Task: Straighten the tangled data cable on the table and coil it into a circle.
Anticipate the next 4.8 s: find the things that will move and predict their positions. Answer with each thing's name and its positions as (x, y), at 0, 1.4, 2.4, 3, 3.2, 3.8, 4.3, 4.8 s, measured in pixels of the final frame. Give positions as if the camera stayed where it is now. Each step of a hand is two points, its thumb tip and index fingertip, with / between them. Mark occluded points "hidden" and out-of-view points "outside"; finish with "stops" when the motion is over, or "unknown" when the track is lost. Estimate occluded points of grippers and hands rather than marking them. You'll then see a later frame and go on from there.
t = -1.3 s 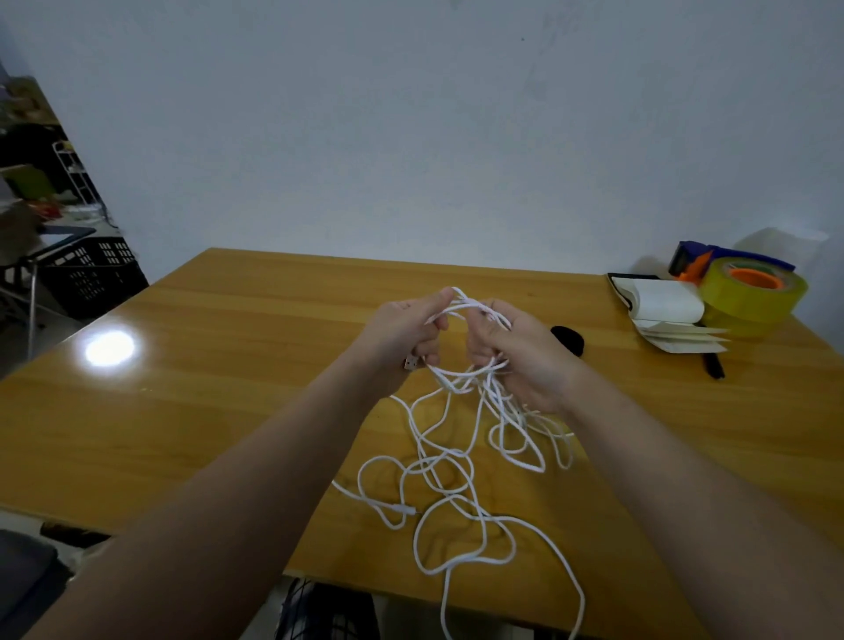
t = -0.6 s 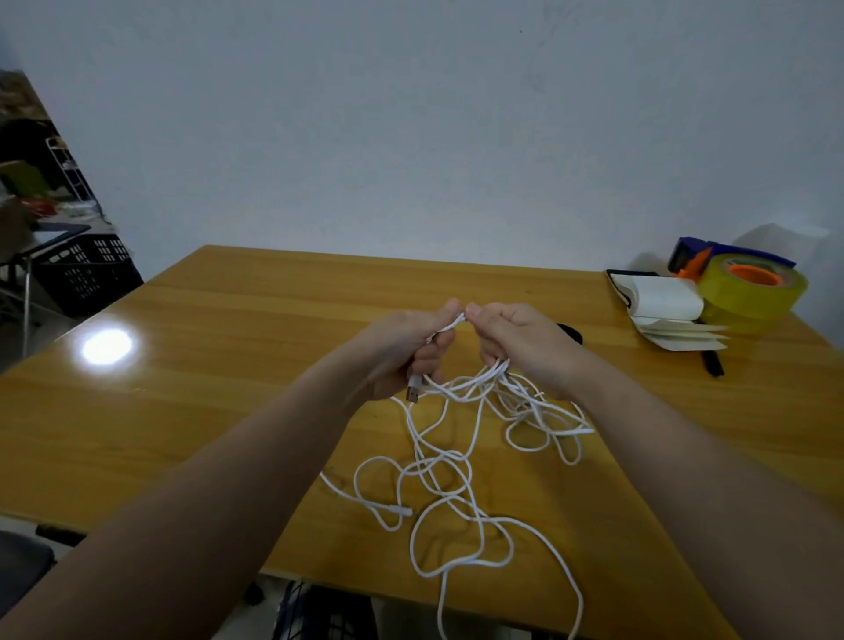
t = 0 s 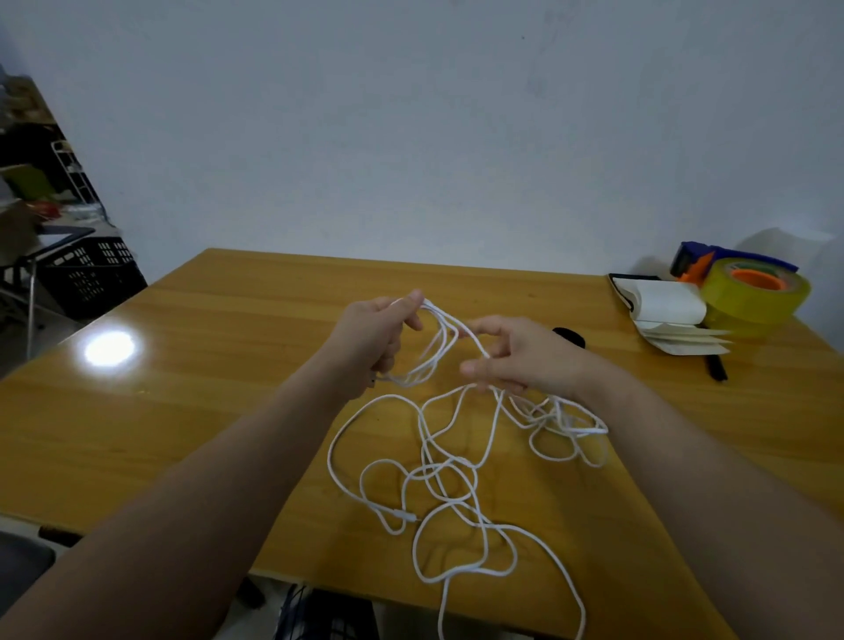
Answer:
white data cable: (462, 429) (446, 437) (469, 439) (469, 432) (469, 431) (457, 429) (454, 426) (464, 426)
left hand: (420, 291)/(414, 323) (413, 287)/(427, 300) (460, 352)/(453, 366) (424, 320)/(408, 345) (435, 312)/(429, 329) (376, 291)/(379, 316) (400, 276)/(398, 305) (449, 287)/(429, 336)
right hand: (459, 370)/(450, 341) (446, 380)/(433, 377) (458, 383)/(471, 362) (527, 292)/(536, 319) (480, 303)/(499, 307) (514, 325)/(497, 302) (585, 283)/(570, 279) (446, 368)/(425, 334)

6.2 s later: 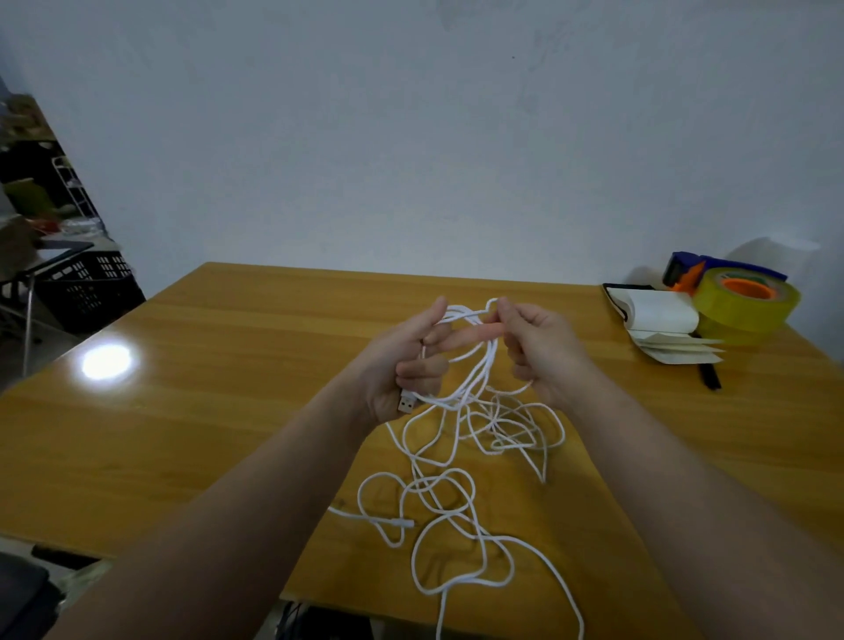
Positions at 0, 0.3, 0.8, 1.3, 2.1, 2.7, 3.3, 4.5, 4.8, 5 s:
white data cable: (459, 435) (453, 445) (443, 446) (447, 449) (454, 434) (456, 425) (453, 428) (445, 447) stops
left hand: (443, 300)/(429, 343) (430, 270)/(427, 300) (408, 308)/(409, 318) (470, 309)/(459, 390) (462, 308)/(431, 341) (456, 302)/(454, 341) (423, 285)/(442, 310) (385, 280)/(391, 285) (392, 281)/(396, 286) (394, 285)/(400, 288)
right hand: (498, 297)/(488, 322) (450, 359)/(442, 369) (437, 372)/(417, 372) (448, 348)/(478, 329) (468, 363)/(456, 348) (473, 315)/(470, 335) (474, 317)/(472, 346) (479, 407)/(457, 401) (474, 343)/(477, 374) (488, 336)/(482, 322)

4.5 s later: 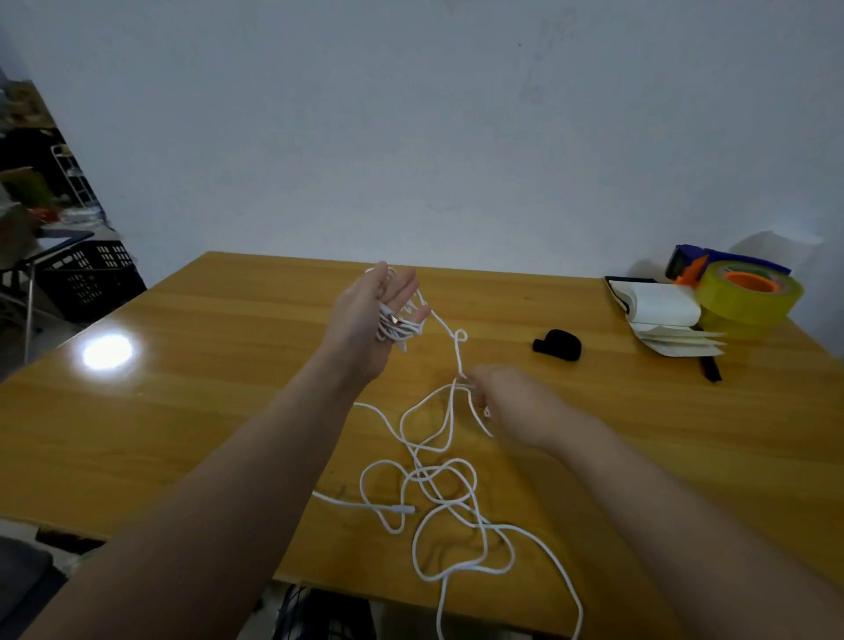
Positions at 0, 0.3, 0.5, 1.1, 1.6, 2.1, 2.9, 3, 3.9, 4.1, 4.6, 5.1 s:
white data cable: (446, 435) (445, 432) (443, 432) (443, 433) (440, 435) (442, 430) (451, 397) (451, 395) (437, 417) (424, 406) (424, 418) (439, 417)
left hand: (388, 268)/(394, 274) (394, 269)/(399, 275) (397, 274)/(403, 277) (402, 275)/(412, 282) (401, 276)/(416, 280) (466, 290)/(483, 363) (423, 258)/(437, 307) (418, 249)/(437, 285) (347, 264)/(354, 274) (372, 282)/(380, 293) (435, 309)/(452, 308) (500, 336)/(458, 340)
right hand: (481, 396)/(458, 390) (476, 332)/(479, 363) (491, 325)/(484, 311) (492, 321)/(476, 302) (479, 396)/(459, 396) (449, 356)/(462, 361) (501, 300)/(491, 308) (502, 295)/(492, 300) (475, 367)/(457, 354) (477, 371)/(455, 368) (463, 328)/(447, 335) (453, 312)/(502, 309)

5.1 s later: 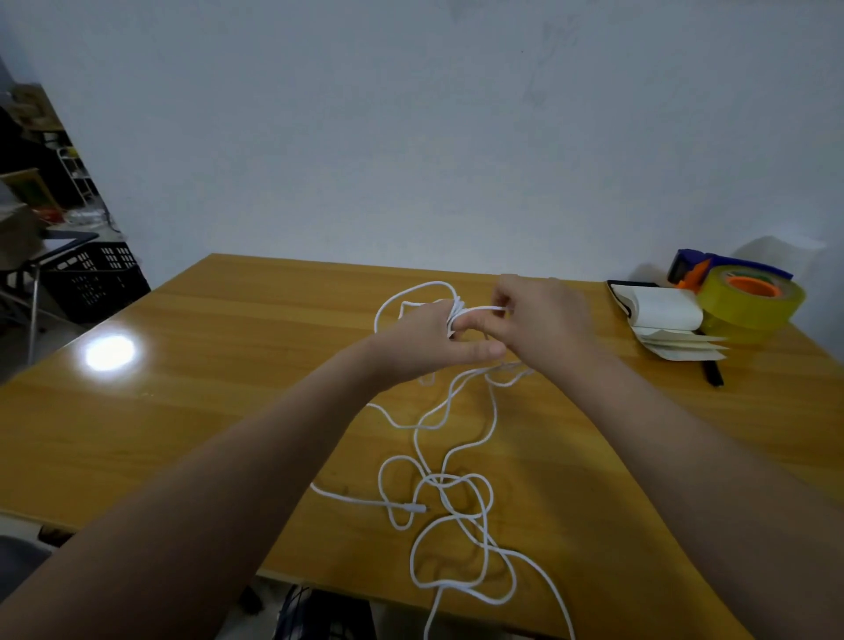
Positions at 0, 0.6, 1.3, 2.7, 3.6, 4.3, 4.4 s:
white data cable: (442, 420) (439, 393) (458, 395) (461, 398) (495, 431) (505, 403) (505, 383)
left hand: (503, 339)/(461, 343) (384, 260)/(360, 301) (410, 251)/(388, 295) (419, 249)/(422, 273) (456, 317)/(465, 333) (459, 305)/(433, 330) (432, 282)/(407, 316)
right hand: (457, 315)/(504, 312) (534, 307)/(536, 300) (487, 297)/(498, 262) (481, 303)/(478, 336) (446, 332)/(440, 333) (480, 346)/(492, 339) (484, 348)/(497, 346)

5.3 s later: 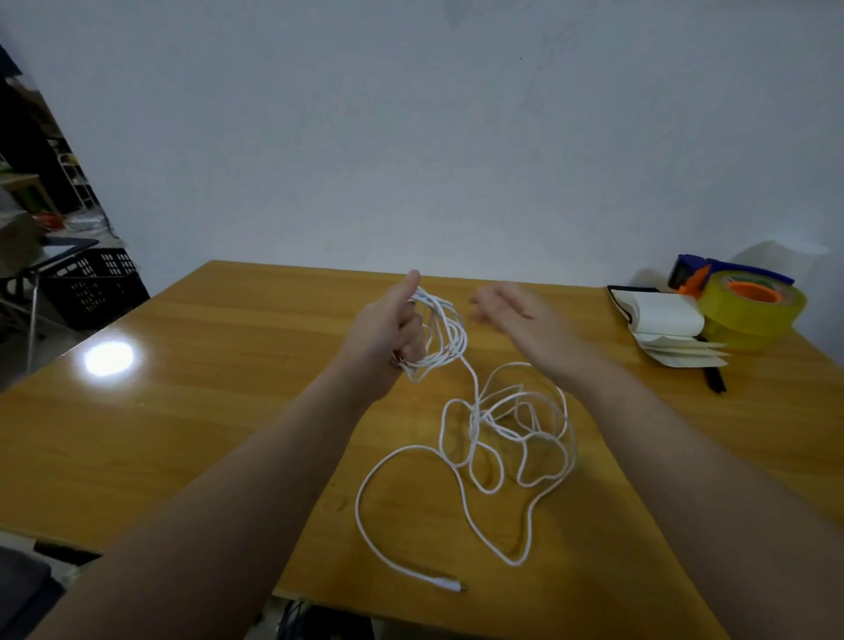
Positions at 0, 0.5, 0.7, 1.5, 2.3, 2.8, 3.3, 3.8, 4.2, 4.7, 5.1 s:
white data cable: (475, 416) (474, 404) (473, 391) (442, 404) (469, 406) (474, 362) (457, 394) (473, 420) (477, 402) (497, 398) (486, 414)
left hand: (419, 275)/(392, 320) (441, 294)/(425, 347) (412, 275)/(440, 314) (418, 306)/(424, 312) (471, 346)/(435, 370) (411, 288)/(400, 333) (423, 290)/(412, 342) (426, 285)/(421, 346) (443, 298)/(441, 344) (414, 283)/(391, 321) (418, 286)/(424, 300)
right hand: (475, 296)/(470, 296) (470, 311)/(457, 337) (465, 346)/(460, 370) (465, 387)/(453, 390) (473, 396)/(481, 378) (507, 314)/(506, 330) (477, 319)/(480, 289) (427, 351)/(425, 356) (490, 294)/(495, 339) (486, 330)/(473, 342) (474, 354)/(459, 369)

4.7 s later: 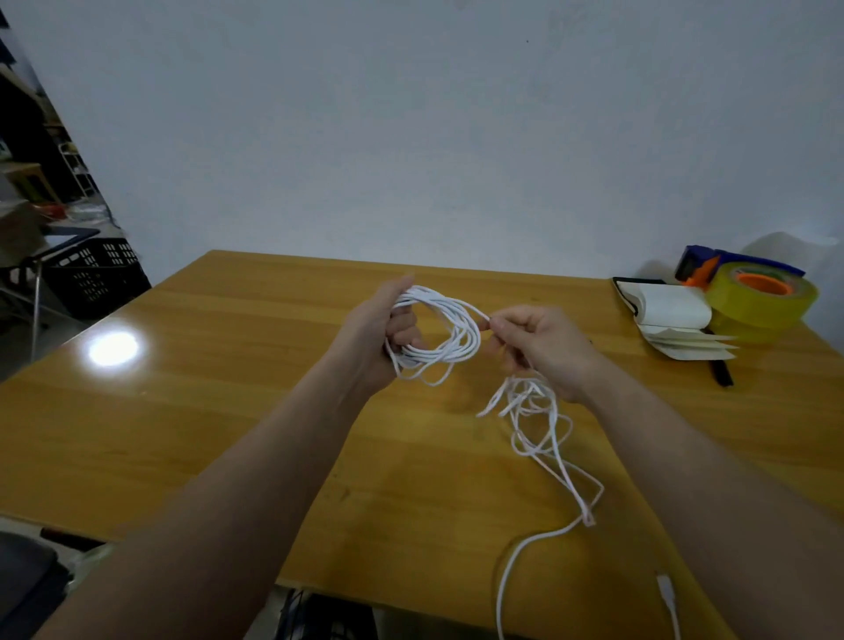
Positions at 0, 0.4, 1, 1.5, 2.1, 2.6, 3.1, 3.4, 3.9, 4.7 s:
white data cable: (501, 389) (489, 405) (493, 381) (465, 384) (475, 379) (496, 398) (478, 392) (494, 353) (469, 390) (472, 378)
left hand: (417, 272)/(393, 311) (421, 275)/(427, 290) (372, 279)/(381, 279) (465, 328)/(445, 360) (441, 319)/(421, 338) (377, 313)/(371, 339) (448, 320)/(433, 331) (408, 296)/(395, 317) (450, 295)/(440, 328) (400, 255)/(423, 263)
right hand: (491, 321)/(477, 333) (478, 345)/(462, 360) (486, 387)/(466, 371) (445, 348)/(452, 346) (482, 336)/(484, 335) (526, 371)/(530, 350) (469, 315)/(462, 285) (540, 295)/(529, 309) (442, 333)/(451, 284) (504, 350)/(491, 355)

